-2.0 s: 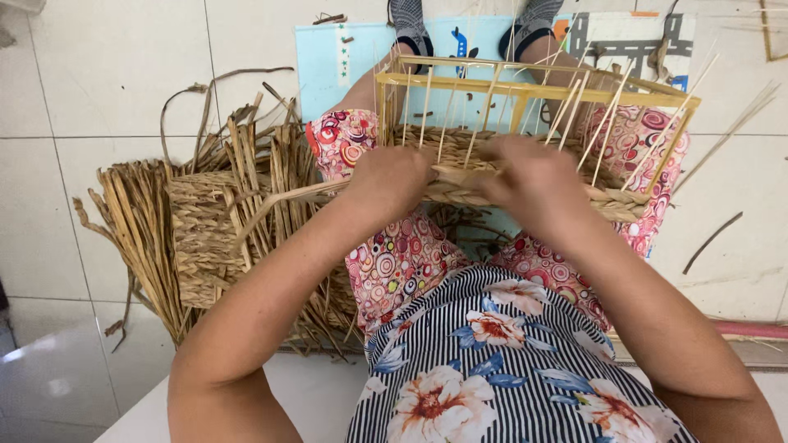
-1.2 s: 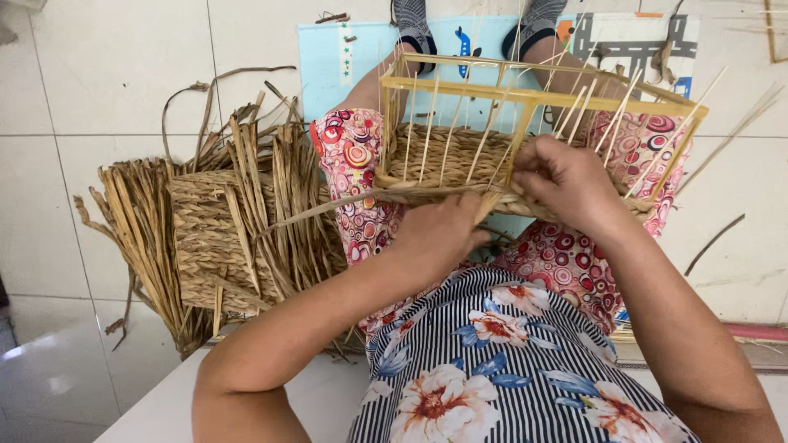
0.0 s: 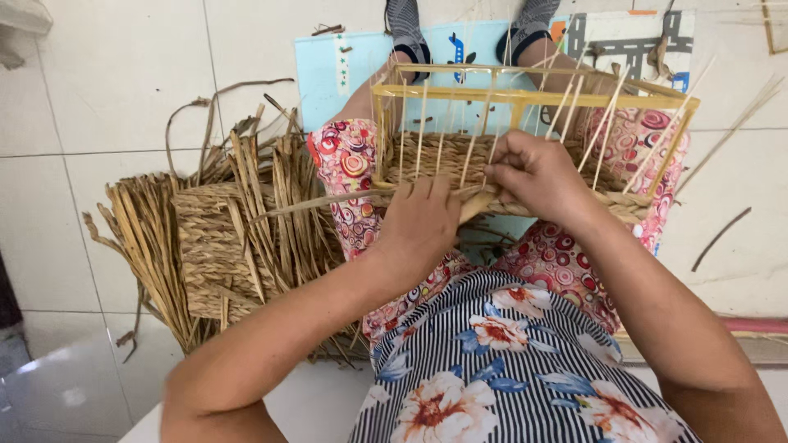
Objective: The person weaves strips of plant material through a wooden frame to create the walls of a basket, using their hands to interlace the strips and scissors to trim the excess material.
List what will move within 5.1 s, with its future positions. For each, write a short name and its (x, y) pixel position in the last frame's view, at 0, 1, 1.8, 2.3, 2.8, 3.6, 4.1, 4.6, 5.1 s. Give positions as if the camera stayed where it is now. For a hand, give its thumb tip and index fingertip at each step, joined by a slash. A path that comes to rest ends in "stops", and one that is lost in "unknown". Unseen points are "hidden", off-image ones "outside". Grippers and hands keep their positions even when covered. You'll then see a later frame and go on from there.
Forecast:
partly woven basket with wooden frame: (523, 148) (525, 147) (523, 145) (524, 147) (527, 145) (527, 145) (522, 152) (514, 157) (509, 156)
dried plant weaving strip: (351, 197) (332, 85) (329, 221) (362, 205) (340, 208) (407, 228) (411, 213) (382, 240) (387, 239)
left hand: (443, 224)/(447, 198) (442, 199)/(436, 191) (435, 199)/(427, 181) (457, 238)/(445, 228) (422, 191)/(427, 172) (432, 176)/(439, 151) (402, 194)/(391, 167) (274, 219)/(277, 220) (268, 237)/(264, 240)
right hand: (489, 171)/(496, 170) (475, 183)/(487, 178) (459, 169)/(456, 170) (464, 176)/(459, 166) (465, 173)/(460, 167) (452, 186)/(455, 186) (437, 197)/(435, 188) (447, 183)/(447, 180) (478, 181)/(476, 172)

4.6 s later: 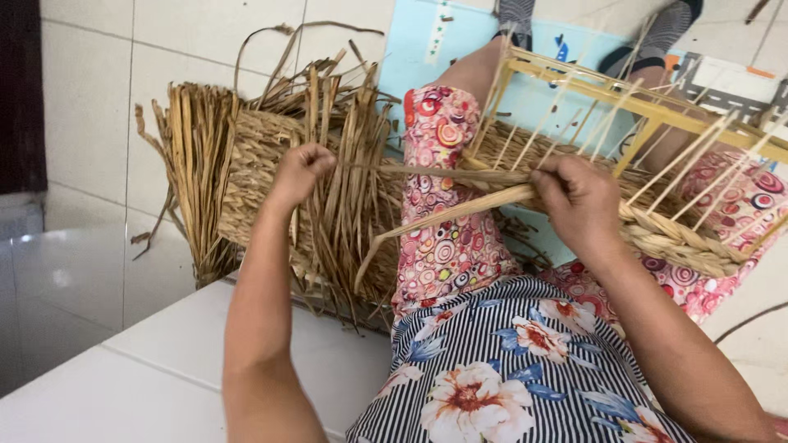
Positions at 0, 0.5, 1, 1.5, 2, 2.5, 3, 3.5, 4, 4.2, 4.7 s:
partly woven basket with wooden frame: (622, 166) (616, 164) (615, 162) (623, 162) (634, 160) (635, 159) (645, 161) (638, 160) (646, 161) stops
dried plant weaving strip: (449, 213) (452, 213) (449, 212) (482, 197) (504, 194) (517, 190) hidden hidden hidden hidden hidden
long dried plant strip: hidden (296, 156) (264, 98) (355, 175) (378, 159) (386, 158) (345, 150) (440, 35) (352, 128) (374, 156) (338, 123)
left hand: (335, 163)/(336, 165) (315, 181)/(309, 182) (282, 133)/(284, 136) (468, 210)/(473, 165) (502, 185)/(506, 178) (501, 193)/(504, 173) (483, 154)/(482, 145) (496, 160)/(494, 150) (500, 169)/(496, 153) (488, 174)/(487, 161) (462, 150)/(471, 139)
right hand: (537, 174)/(539, 171) (571, 181)/(572, 171) (583, 176)/(583, 174) (552, 190)/(548, 181) (528, 192)/(531, 186) (542, 162)/(542, 164) (548, 164)/(555, 159) (510, 165)/(521, 163) (514, 173)/(510, 155) (519, 164)/(518, 160) (521, 161)/(522, 151)

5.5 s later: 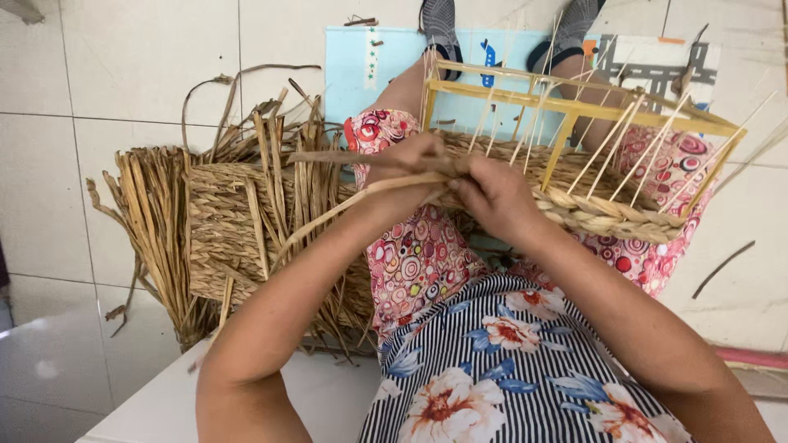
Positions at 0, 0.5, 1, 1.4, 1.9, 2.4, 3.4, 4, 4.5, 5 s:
partly woven basket with wooden frame: (569, 151) (566, 153) (566, 153) (567, 154) (564, 153) (563, 155) (566, 150) (565, 151) (561, 158) (543, 137)
long dried plant strip: (339, 207) (400, 273) (319, 144) (309, 129) (465, 82) (532, 59) (336, 158) (406, 172) (364, 169) (404, 173)
left hand: (447, 170)/(445, 173) (415, 178)/(407, 159) (399, 164)/(394, 160) (393, 157)/(391, 149) (417, 147)/(423, 130) (383, 155)/(377, 151) (290, 145)/(297, 149) (395, 167)/(395, 156) (361, 176)/(354, 169) (408, 183)/(408, 176)
right hand: (450, 184)/(454, 171) (439, 178)/(434, 174) (441, 165)/(439, 158) (411, 184)/(428, 167) (433, 165)/(438, 153) (427, 173)/(421, 162) (434, 179)/(424, 162) (432, 179)/(419, 170) (409, 192)/(409, 179) (501, 146)/(514, 144)

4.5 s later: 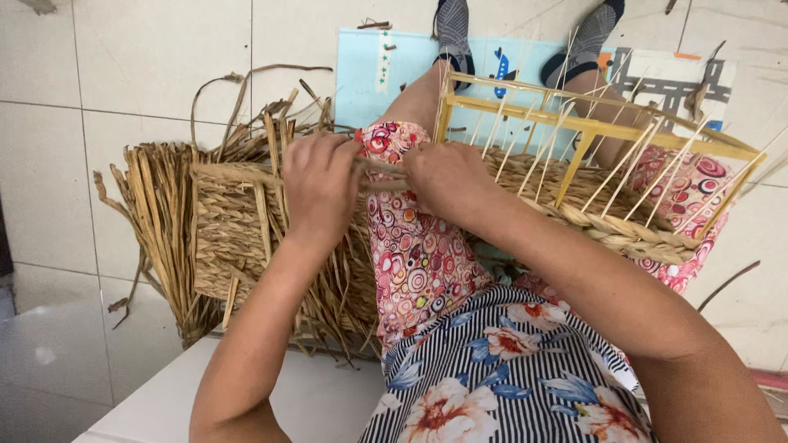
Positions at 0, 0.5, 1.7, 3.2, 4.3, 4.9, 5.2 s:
partly woven basket with wooden frame: (581, 166) (567, 145) (565, 190) (529, 179) (534, 181) (532, 176) (535, 174)
long dried plant strip: (379, 166) (421, 173) (468, 260) (418, 212) (434, 209) (422, 227) (406, 227)
left hand: (377, 174)/(370, 166) (425, 184)/(425, 176) (483, 217)/(467, 185) (535, 225)/(535, 214) (578, 260)/(573, 240) (536, 282)/(542, 247) (524, 227)/(527, 225)
right hand: (423, 192)/(424, 179) (522, 151)/(536, 150) (630, 252)/(639, 240) (596, 227)/(594, 220) (575, 252)/(569, 241) (575, 223)/(573, 214) (578, 231)/(580, 215)

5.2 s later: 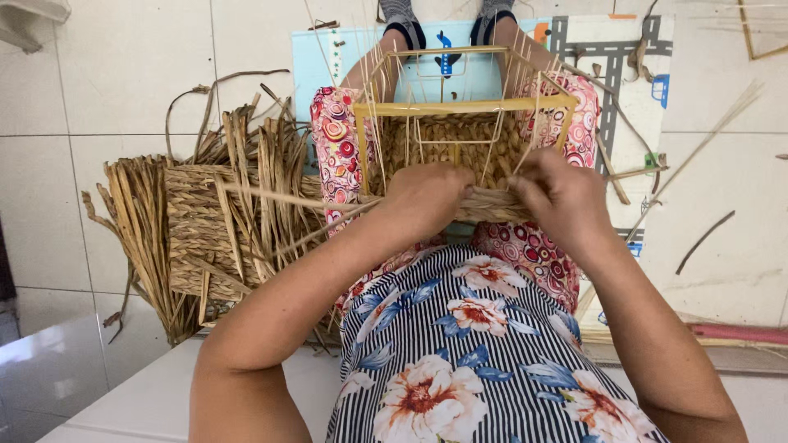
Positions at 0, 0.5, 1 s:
long dried plant strip: (345, 206) (340, 207) (317, 273)
left hand: (458, 191)/(462, 189) (451, 230)/(456, 212) (462, 199)/(463, 178)
right hand: (508, 187)/(509, 172) (485, 193)/(491, 189) (491, 203)/(496, 200)

